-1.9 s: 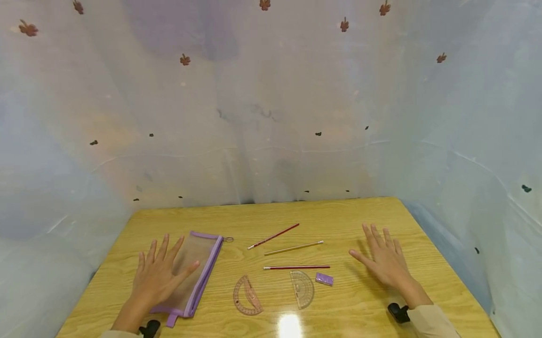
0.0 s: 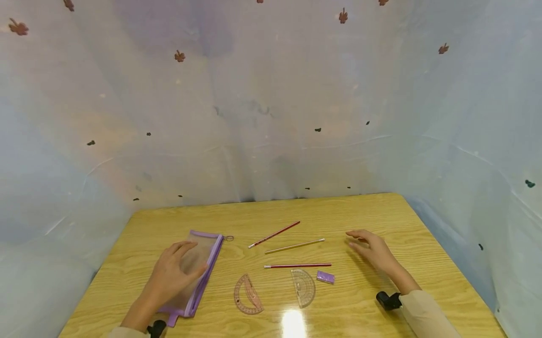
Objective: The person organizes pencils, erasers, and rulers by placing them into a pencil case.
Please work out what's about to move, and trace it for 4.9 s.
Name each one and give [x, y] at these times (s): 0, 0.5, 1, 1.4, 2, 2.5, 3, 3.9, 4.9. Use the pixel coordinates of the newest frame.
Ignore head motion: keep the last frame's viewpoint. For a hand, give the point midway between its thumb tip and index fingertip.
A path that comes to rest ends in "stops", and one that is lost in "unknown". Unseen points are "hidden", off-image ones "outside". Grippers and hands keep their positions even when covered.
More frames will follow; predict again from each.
left hand: [198, 257] [201, 261] [202, 266] [203, 269] [202, 271] stops
right hand: [346, 239] [340, 237] [330, 236] [324, 237] [318, 239] [315, 242] stops

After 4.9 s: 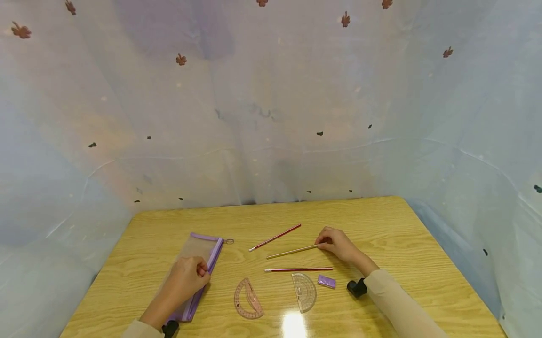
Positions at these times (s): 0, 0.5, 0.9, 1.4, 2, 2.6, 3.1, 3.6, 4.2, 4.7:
yellow pencil: [296, 251] [296, 251] [297, 248] [297, 245] [295, 244] [289, 245] [284, 246] [281, 247] [276, 248] [272, 249]
right hand: [314, 246] [314, 246] [317, 245] [317, 243] [316, 244] [310, 244] [305, 246] [300, 246] [296, 246] [293, 248]

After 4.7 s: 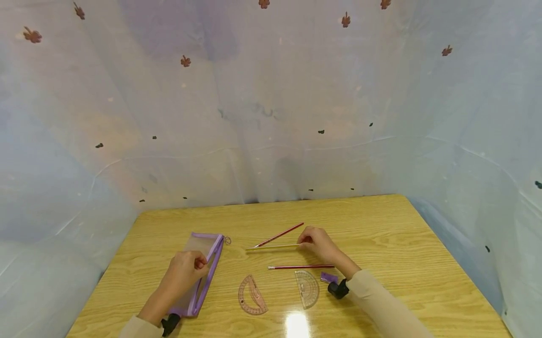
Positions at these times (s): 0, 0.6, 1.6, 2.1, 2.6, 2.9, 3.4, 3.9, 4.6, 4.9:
yellow pencil: [275, 247] [269, 248] [260, 248] [255, 248] [250, 248] [246, 249] [241, 247] [236, 247] [232, 248] [231, 249]
right hand: [296, 245] [289, 246] [280, 247] [274, 246] [269, 247] [266, 248] [259, 249] [254, 250] [247, 252] [244, 253]

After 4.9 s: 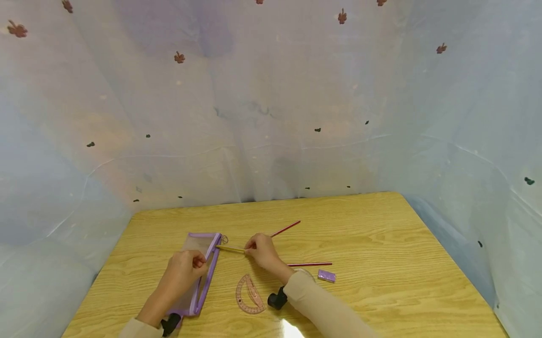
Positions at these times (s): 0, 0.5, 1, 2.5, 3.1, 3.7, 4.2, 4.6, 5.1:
yellow pencil: [228, 249] [226, 250] [224, 251] [219, 251] [218, 252] [215, 258] [213, 260] [211, 262] [209, 267]
right hand: [241, 253] [236, 254] [232, 255] [224, 257] [221, 260] [217, 264] [215, 266] [211, 269] [207, 272]

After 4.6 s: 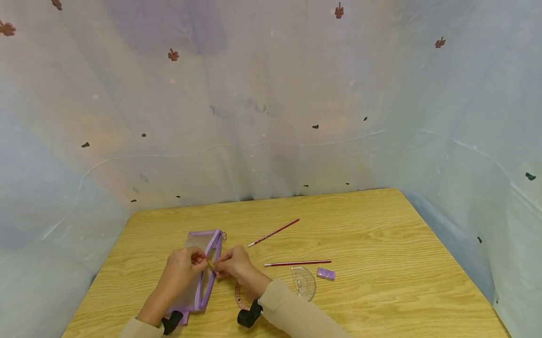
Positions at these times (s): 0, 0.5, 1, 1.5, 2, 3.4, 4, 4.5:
yellow pencil: [209, 262] [208, 267] [205, 269] [203, 269] [201, 271] stops
right hand: [209, 269] [206, 272] [203, 274] [201, 276] [198, 277] [209, 268] [220, 256] [228, 250]

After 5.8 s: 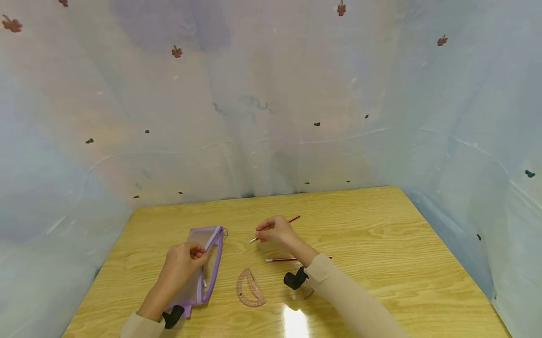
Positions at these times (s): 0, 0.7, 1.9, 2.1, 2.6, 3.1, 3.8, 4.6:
right hand: [252, 234] [265, 232] [300, 226] [304, 227] [314, 233] [321, 242] [324, 253] [323, 255]

